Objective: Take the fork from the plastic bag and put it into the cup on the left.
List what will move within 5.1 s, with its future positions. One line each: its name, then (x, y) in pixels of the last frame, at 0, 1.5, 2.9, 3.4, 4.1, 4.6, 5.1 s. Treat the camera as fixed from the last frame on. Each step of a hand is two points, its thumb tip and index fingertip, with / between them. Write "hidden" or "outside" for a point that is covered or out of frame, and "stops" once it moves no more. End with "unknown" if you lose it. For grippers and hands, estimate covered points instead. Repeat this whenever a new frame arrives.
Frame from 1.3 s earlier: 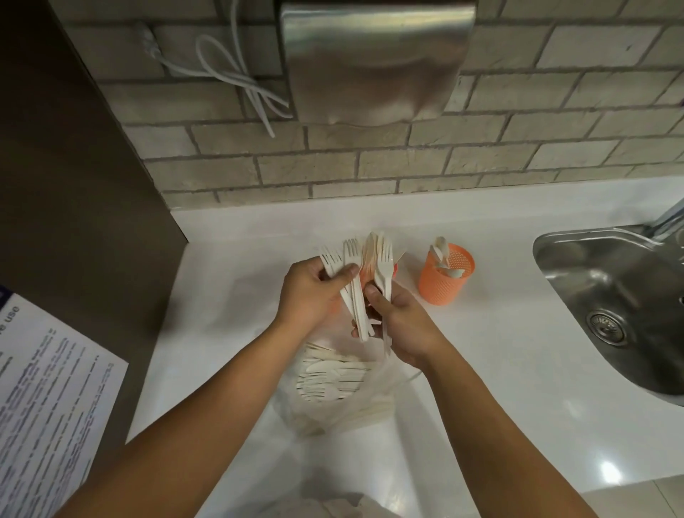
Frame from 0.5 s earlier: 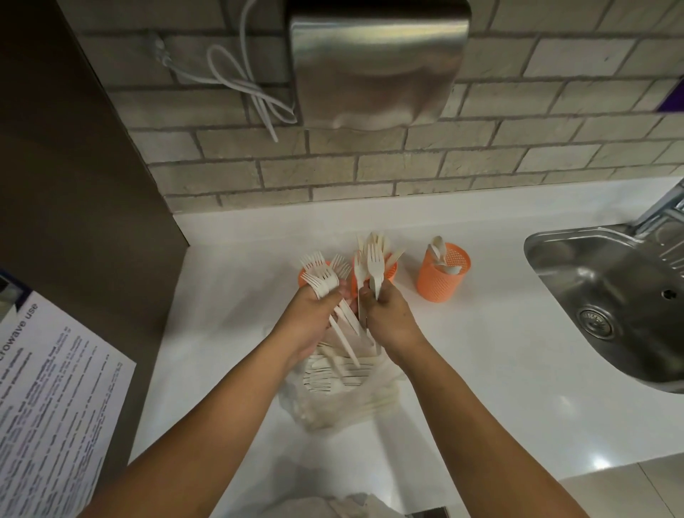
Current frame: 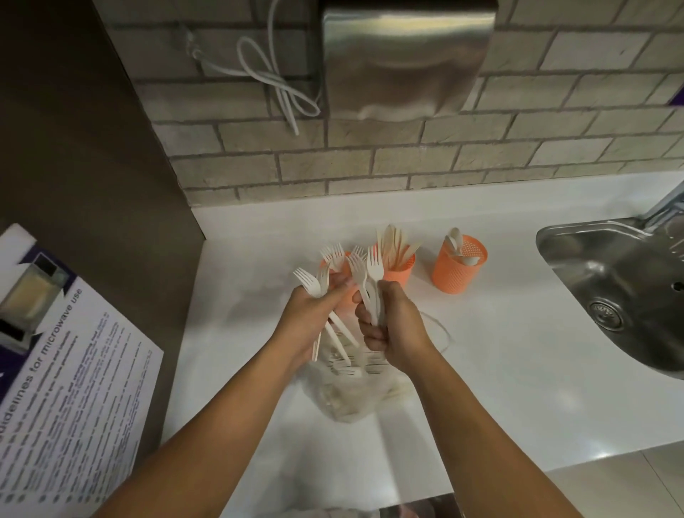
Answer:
bunch of white plastic forks: (326, 310) (351, 293) (360, 275) (361, 276) (347, 231) (346, 236) (340, 267)
small bunch of white plastic forks: (373, 293) (393, 291) hidden hidden hidden hidden hidden
left hand: (351, 274)/(355, 291) (379, 261)/(382, 277) (401, 279)/(402, 272) (395, 278)/(373, 291) (376, 241)/(369, 241) (372, 244)/(366, 232) (349, 274)/(329, 235)
right hand: (377, 287)/(355, 301) (399, 282)/(385, 295) (364, 257)/(356, 247) (362, 248)/(364, 248) (353, 202)/(354, 180) (349, 213)/(348, 207) (353, 250)/(345, 228)

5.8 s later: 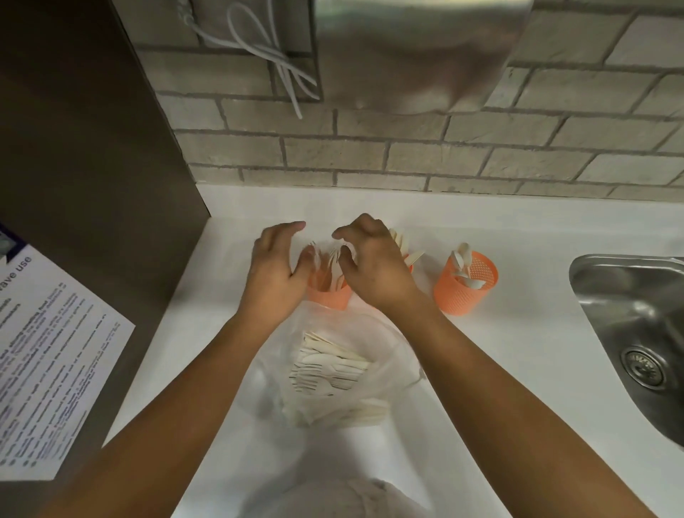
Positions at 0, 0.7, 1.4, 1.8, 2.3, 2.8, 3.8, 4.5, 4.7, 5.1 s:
bunch of white plastic forks: hidden (320, 372) (322, 359) (328, 349) (330, 344) (343, 302) (324, 313) (327, 323) (328, 325) (329, 329)
left hand: (307, 249)/(302, 225) (310, 402)/(316, 356) (300, 372)/(301, 345) (302, 335)/(306, 320) (338, 327)/(332, 322) (357, 308)/(325, 270) (331, 285)/(344, 290) (339, 309)/(345, 299) (341, 308)/(345, 297) (343, 309)/(350, 304)
right hand: (347, 251)/(337, 238) (334, 409)/(324, 350) (340, 380)/(347, 377) (337, 363)/(337, 354) (319, 359)/(323, 345) (335, 327)/(331, 309) (352, 269)/(352, 265) (356, 279)/(370, 292) (359, 283)/(356, 284) (355, 281)/(362, 289)

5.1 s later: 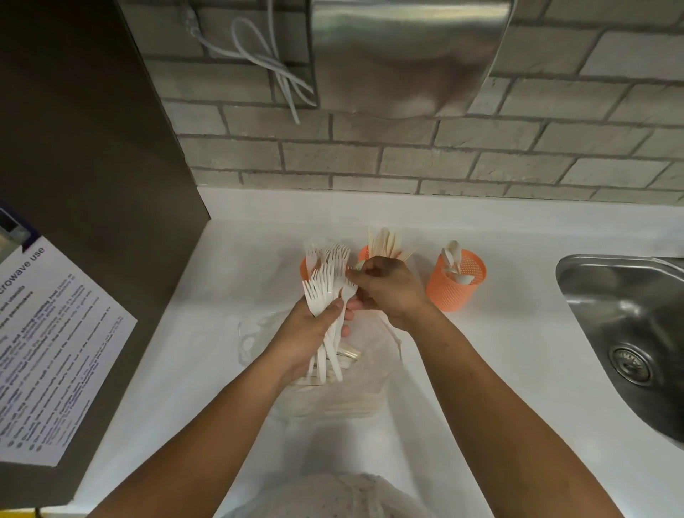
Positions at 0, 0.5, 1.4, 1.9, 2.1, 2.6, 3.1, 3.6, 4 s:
bunch of white plastic forks: (325, 320) (318, 322) (321, 312) (320, 314) (316, 313) (310, 317) stops
white plastic knife: (348, 290) (402, 224) hidden hidden hidden hidden hidden hidden hidden
small bunch of white plastic forks: hidden hidden (354, 288) (355, 288) (356, 285) (377, 262) (367, 278) (377, 280) (448, 196)
white plastic knife: hidden hidden hidden hidden hidden hidden (327, 292) (336, 287) (403, 211)
left hand: (338, 301)/(345, 297) (334, 299)/(342, 295) (347, 288)/(349, 281) (346, 289)/(352, 288) (338, 286)/(345, 279) (329, 281)/(341, 282) (338, 290)/(348, 286) (343, 288)/(358, 286) (333, 284)/(342, 278)
right hand: (349, 275)/(356, 282) (440, 193)/(427, 202) (361, 260)/(361, 246) (361, 263)/(359, 273) (370, 260)/(361, 262) (398, 244)/(385, 243) (341, 265)/(350, 276) (350, 260)/(353, 259) (432, 192)/(422, 201)

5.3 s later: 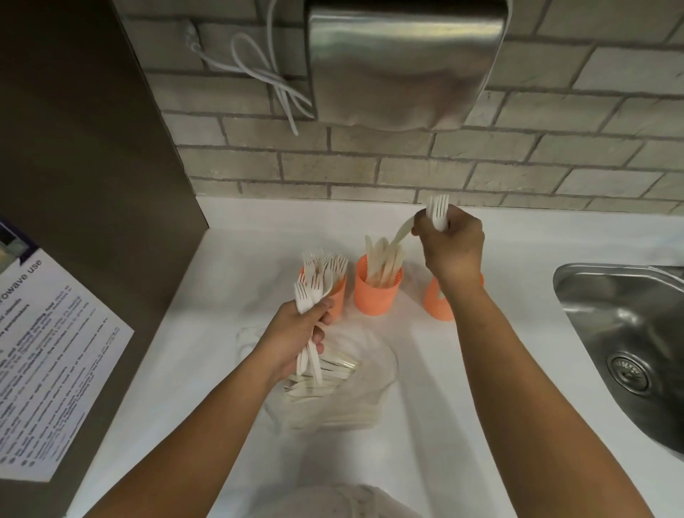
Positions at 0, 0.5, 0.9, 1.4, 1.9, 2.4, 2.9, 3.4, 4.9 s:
bunch of white plastic forks: (310, 328) (317, 321) (322, 311) (318, 316) (318, 320) (324, 325) (328, 316) (274, 310) (281, 306)
small bunch of white plastic forks: (438, 217) (394, 273) (356, 291) (340, 303) (346, 297) (361, 286) (442, 237) (337, 245) (315, 274)
left hand: (329, 301)/(334, 308) (333, 295)/(352, 294) (334, 283)/(345, 289) (334, 289)/(345, 302) (334, 296)/(346, 308) (344, 298)/(351, 316) (352, 283)/(355, 295) (289, 275)/(293, 278) (298, 280)/(304, 279)
right hand: (424, 217)/(419, 231) (368, 251)/(378, 267) (358, 271)/(361, 286) (337, 274)/(333, 283) (344, 266)/(345, 274) (364, 264)/(364, 269) (454, 219)/(456, 218) (347, 222)/(351, 224) (322, 267)/(324, 235)

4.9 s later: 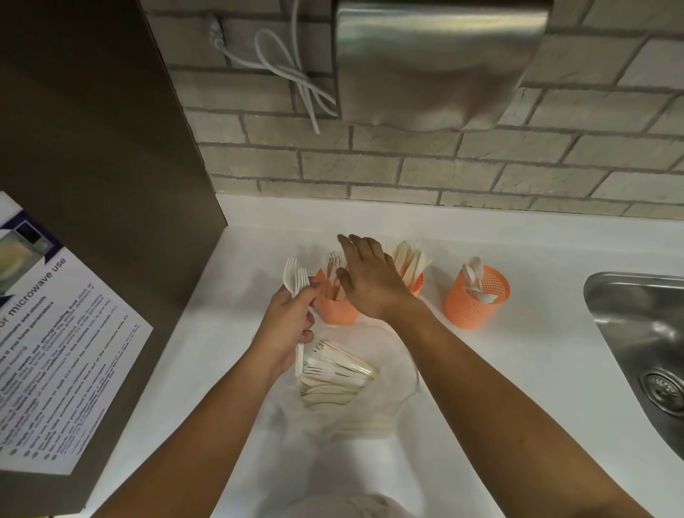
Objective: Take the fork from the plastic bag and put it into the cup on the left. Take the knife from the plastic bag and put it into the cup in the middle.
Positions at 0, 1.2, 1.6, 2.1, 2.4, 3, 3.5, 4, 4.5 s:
bunch of white plastic forks: (298, 310) (337, 308) (330, 311) (328, 315) (336, 291) (346, 247) (338, 281) stops
left hand: (316, 284)/(322, 282) (355, 301)/(354, 294) (355, 297)/(336, 322) (355, 305)/(355, 317) (327, 290)/(345, 308) (311, 260)/(319, 244) (326, 346)/(334, 337) (321, 413)/(316, 349) (309, 390)/(308, 346)
right hand: (341, 271)/(344, 237) (358, 280)/(362, 285) (347, 272)/(353, 270) (347, 270)/(344, 273) (360, 256)/(355, 256) (360, 219)/(353, 219) (344, 275)/(336, 263) (337, 404)/(339, 360) (346, 392)/(343, 367)

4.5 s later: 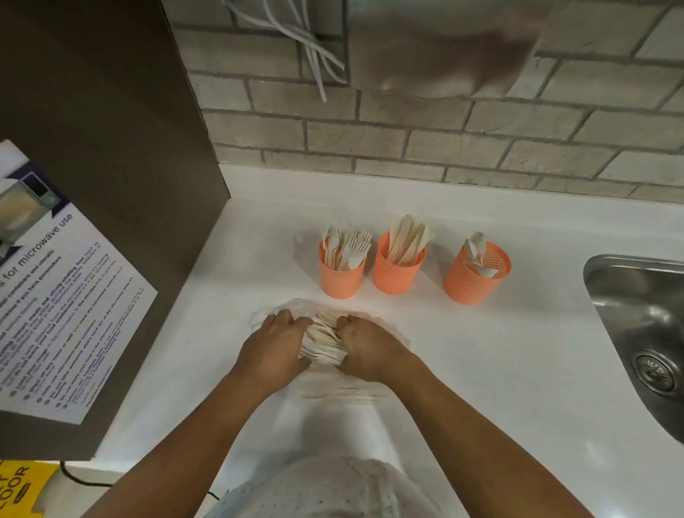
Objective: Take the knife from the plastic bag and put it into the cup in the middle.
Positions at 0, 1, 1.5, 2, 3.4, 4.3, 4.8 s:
bunch of cream plastic knives: (326, 332) (337, 320) (359, 293) (344, 299) (313, 271) (346, 292) (320, 294)
white plastic fork: hidden hidden hidden hidden hidden (371, 235) (359, 221)
left hand: (310, 355)/(310, 315) (292, 339)/(296, 306) (321, 302)/(328, 275) (355, 279)/(347, 288) (332, 245)/(321, 266) (369, 307)/(355, 304) (336, 278)/(334, 281)
right hand: (346, 359)/(343, 336) (345, 336)/(353, 341) (339, 303)/(347, 275) (326, 320)/(326, 299) (341, 331)/(337, 329) (396, 206)/(385, 210) (379, 201)/(369, 194)

